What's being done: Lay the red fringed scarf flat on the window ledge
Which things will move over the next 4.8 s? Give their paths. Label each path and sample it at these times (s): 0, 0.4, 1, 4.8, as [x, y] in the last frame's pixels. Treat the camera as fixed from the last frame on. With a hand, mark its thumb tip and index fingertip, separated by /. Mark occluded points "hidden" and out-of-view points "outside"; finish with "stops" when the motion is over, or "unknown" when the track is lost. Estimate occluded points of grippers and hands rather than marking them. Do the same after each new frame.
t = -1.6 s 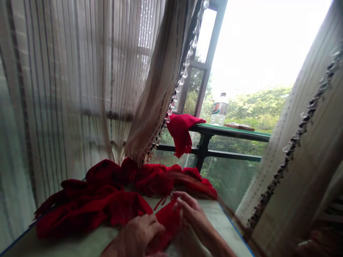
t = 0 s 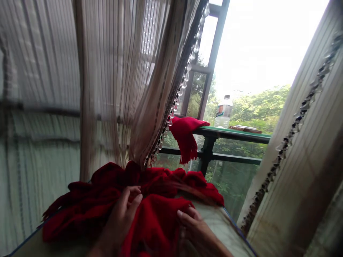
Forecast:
red fringed scarf: [154, 223] [157, 214] [155, 218] [149, 255]
left hand: [144, 196]/[142, 197] [168, 237]/[163, 242] [168, 233]/[165, 228] [177, 219]/[172, 222]

